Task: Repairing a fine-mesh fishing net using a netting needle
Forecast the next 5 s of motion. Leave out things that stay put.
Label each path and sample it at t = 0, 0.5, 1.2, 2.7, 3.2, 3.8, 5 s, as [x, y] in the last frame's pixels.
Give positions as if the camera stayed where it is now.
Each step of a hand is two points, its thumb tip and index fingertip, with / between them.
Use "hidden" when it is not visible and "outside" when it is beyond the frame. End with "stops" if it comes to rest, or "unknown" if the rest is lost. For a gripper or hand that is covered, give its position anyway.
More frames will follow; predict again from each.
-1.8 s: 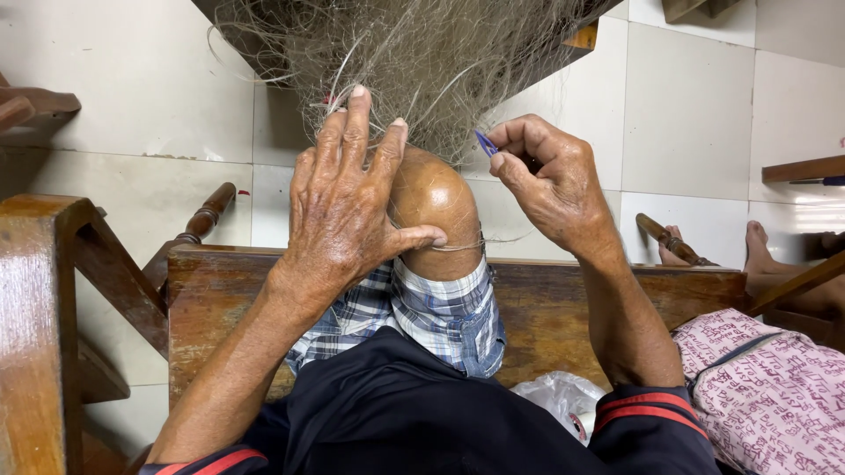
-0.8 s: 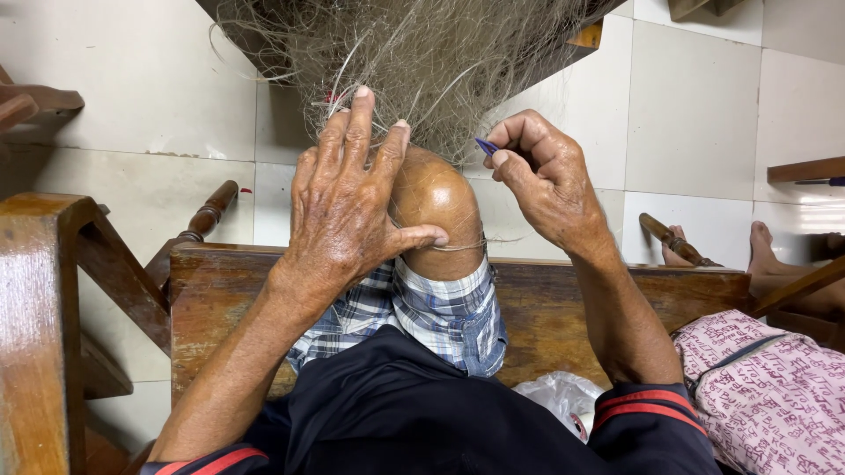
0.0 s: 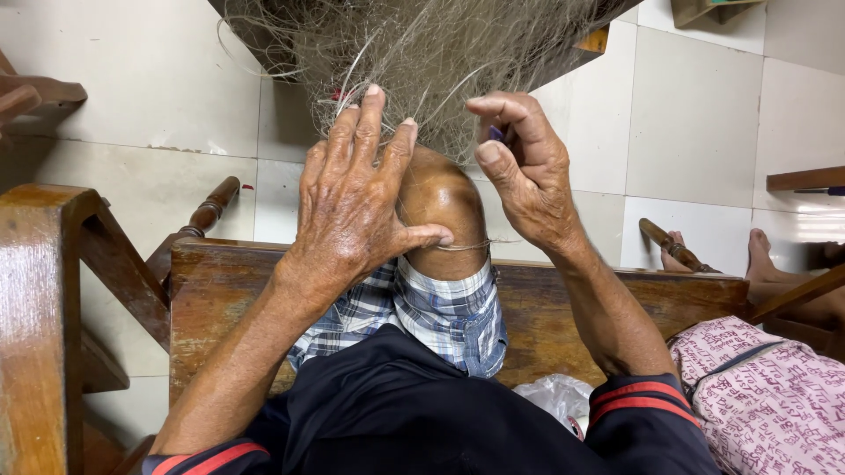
blue plastic netting needle: [495, 135] [524, 142] [597, 87] [633, 160] [642, 177] [689, 192] hidden
left hand: [441, 242]/[409, 122] [443, 243]/[408, 123] [442, 243]/[407, 125] [442, 219]/[465, 205] [450, 229]/[474, 213] [453, 245]/[477, 225] [451, 247]/[478, 223]
right hand: [486, 145]/[476, 104] [542, 101]/[512, 93] [670, 78]/[648, 36] [725, 181]/[694, 147] [759, 189]/[721, 153] [758, 185]/[713, 154] [591, 234]/[561, 221]

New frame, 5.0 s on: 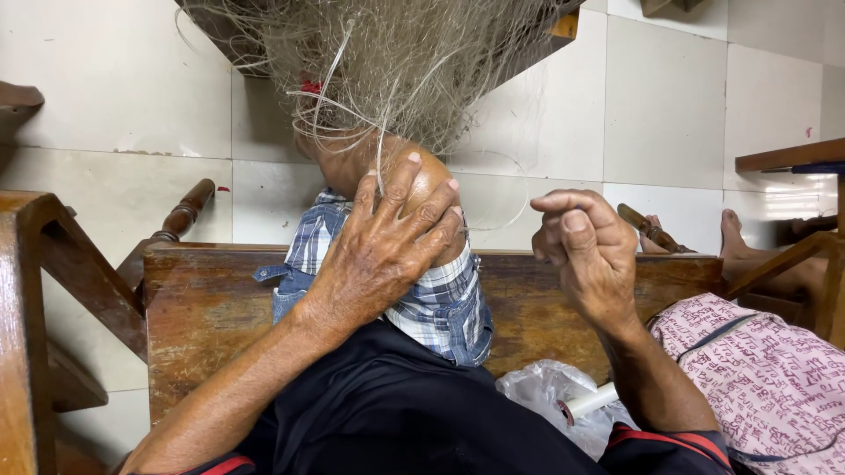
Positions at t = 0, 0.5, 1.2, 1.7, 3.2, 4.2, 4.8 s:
blue plastic netting needle: hidden [568, 208] [570, 160] [572, 140] [587, 129] [582, 127] [577, 138]
left hand: [432, 236]/[457, 210] [431, 236]/[457, 213] [428, 238]/[452, 215] [424, 241]/[452, 217] [426, 240]/[451, 218] [421, 247]/[452, 219] [413, 252]/[447, 235]
right hand: [568, 215]/[538, 205] [527, 222]/[528, 191] [538, 161]/[543, 170] [537, 140]/[546, 151] [556, 111]/[563, 132] [545, 121]/[547, 134] [543, 135]/[546, 145]

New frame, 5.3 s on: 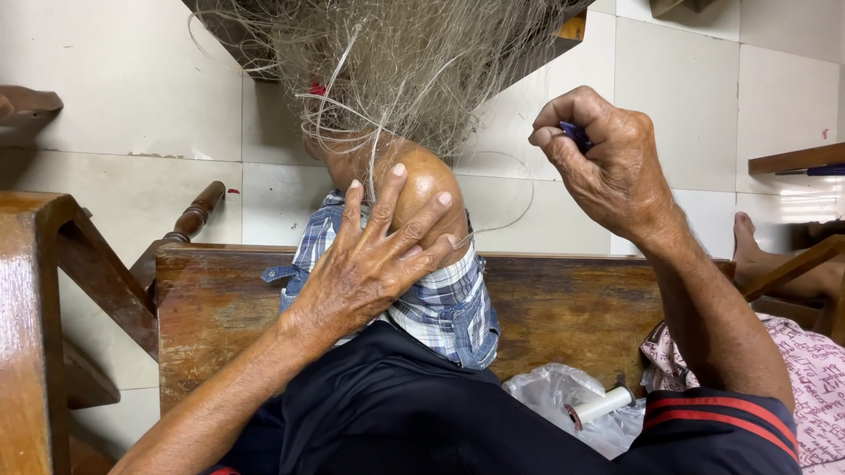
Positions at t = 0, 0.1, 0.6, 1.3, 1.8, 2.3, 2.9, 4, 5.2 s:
blue plastic netting needle: [574, 133] [576, 135] [579, 137] [581, 138] [585, 138] [594, 124] [610, 104] [637, 154] hidden
left hand: [413, 253]/[452, 237] [412, 253]/[450, 237] [465, 250]/[447, 232] [460, 164]/[455, 162] [464, 157]/[454, 169] [457, 156]/[449, 180] [454, 158]/[449, 182] [474, 192]/[433, 158] [473, 210]/[416, 134]
right hand: [545, 129]/[542, 136] [553, 130]/[542, 135] [550, 132]/[546, 138] [552, 131]/[549, 141] [555, 131]/[553, 140] [567, 115]/[562, 127] [588, 94]/[577, 104] [610, 121]/[609, 125] [581, 150]/[560, 124]

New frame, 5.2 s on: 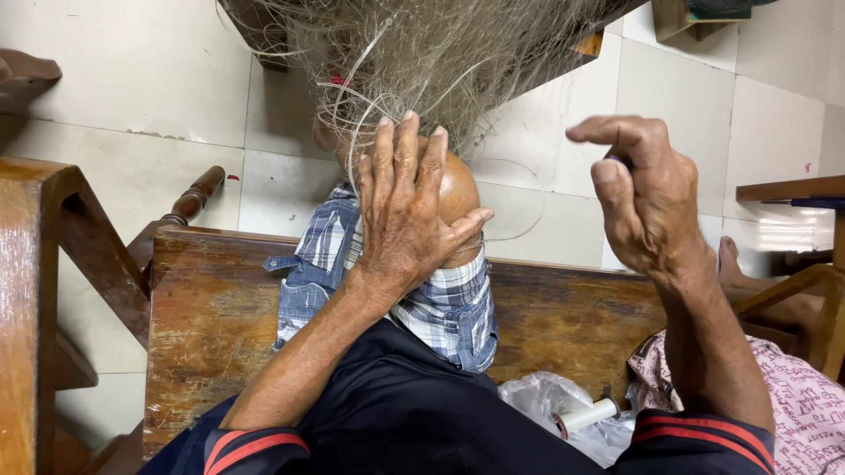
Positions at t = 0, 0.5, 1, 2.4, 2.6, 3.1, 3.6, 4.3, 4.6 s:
blue plastic netting needle: hidden [576, 259] [488, 227] [482, 145] [473, 151] [469, 149] [468, 140] [553, 117] [584, 92]
left hand: [489, 212]/[442, 132] [487, 211]/[447, 141] [452, 198]/[446, 166] [451, 170]/[450, 167] [451, 169]/[449, 165] [453, 170]/[450, 167] [451, 170]/[450, 168] [447, 168]/[452, 165] [457, 167]/[451, 161]
right hand: [612, 160]/[591, 134] [595, 241]/[583, 229] [489, 225]/[475, 217] [483, 148]/[486, 140] [474, 154]/[475, 142] [473, 152]/[486, 138] [459, 143]/[456, 129] [592, 99]/[580, 95] [588, 93]/[579, 88]

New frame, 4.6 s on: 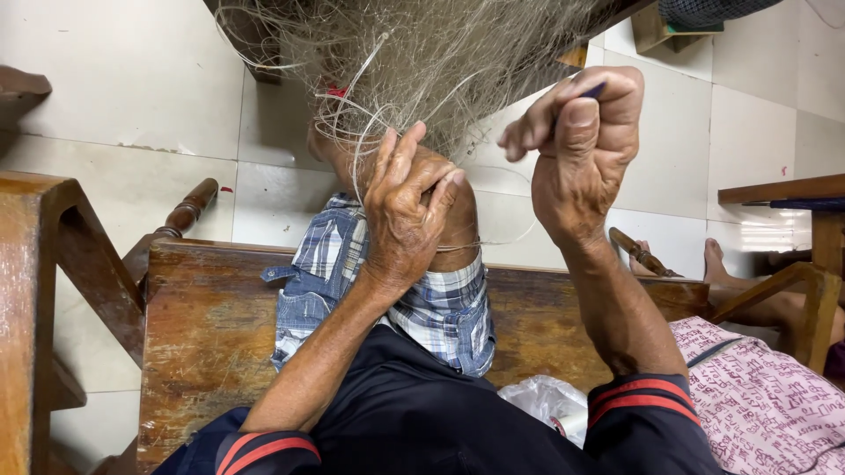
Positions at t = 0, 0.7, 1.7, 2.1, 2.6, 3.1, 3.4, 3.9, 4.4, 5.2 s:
blue plastic netting needle: [581, 100] [611, 76] [568, 112] [588, 112] [605, 110] [614, 117] [616, 135] [614, 149] [606, 161] [608, 172]
left hand: [457, 174]/[452, 168] [467, 186]/[452, 170] [461, 200]/[451, 166] [464, 201]/[452, 166] [463, 202]/[450, 163] [463, 202]/[452, 151] [466, 199]/[454, 148] [489, 183]/[471, 146] [513, 151]/[498, 135] [539, 146]/[525, 133]
right hand: [586, 101]/[576, 97] [579, 91]/[570, 73] [560, 95]/[580, 114] [572, 102]/[593, 116] [598, 98]/[607, 113] [613, 94]/[610, 122] [609, 108]/[602, 136] [592, 113]/[596, 146] [583, 125]/[588, 154] [577, 144]/[586, 165]

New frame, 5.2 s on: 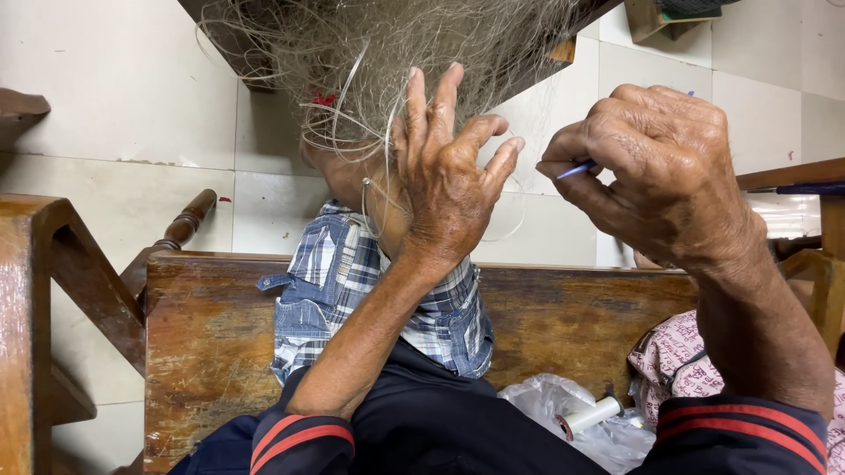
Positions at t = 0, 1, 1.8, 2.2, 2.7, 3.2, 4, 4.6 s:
blue plastic netting needle: [580, 169] [650, 102] [636, 177] [593, 228] [557, 252] [519, 263] [540, 212] [520, 215]
left hand: [517, 145]/[502, 132] [499, 146]/[501, 149] [496, 164]/[484, 149] [460, 183]/[447, 155] [444, 214]/[436, 188] [477, 202]/[499, 198] [463, 196]/[474, 191] [444, 176]/[453, 174]
right hand: [547, 142]/[557, 163] [616, 86]/[637, 105] [582, 148]/[607, 166] [556, 211]/[566, 220] [521, 238]/[525, 246] [486, 256]/[488, 260] [543, 219]/[517, 209] [527, 208]/[523, 202]

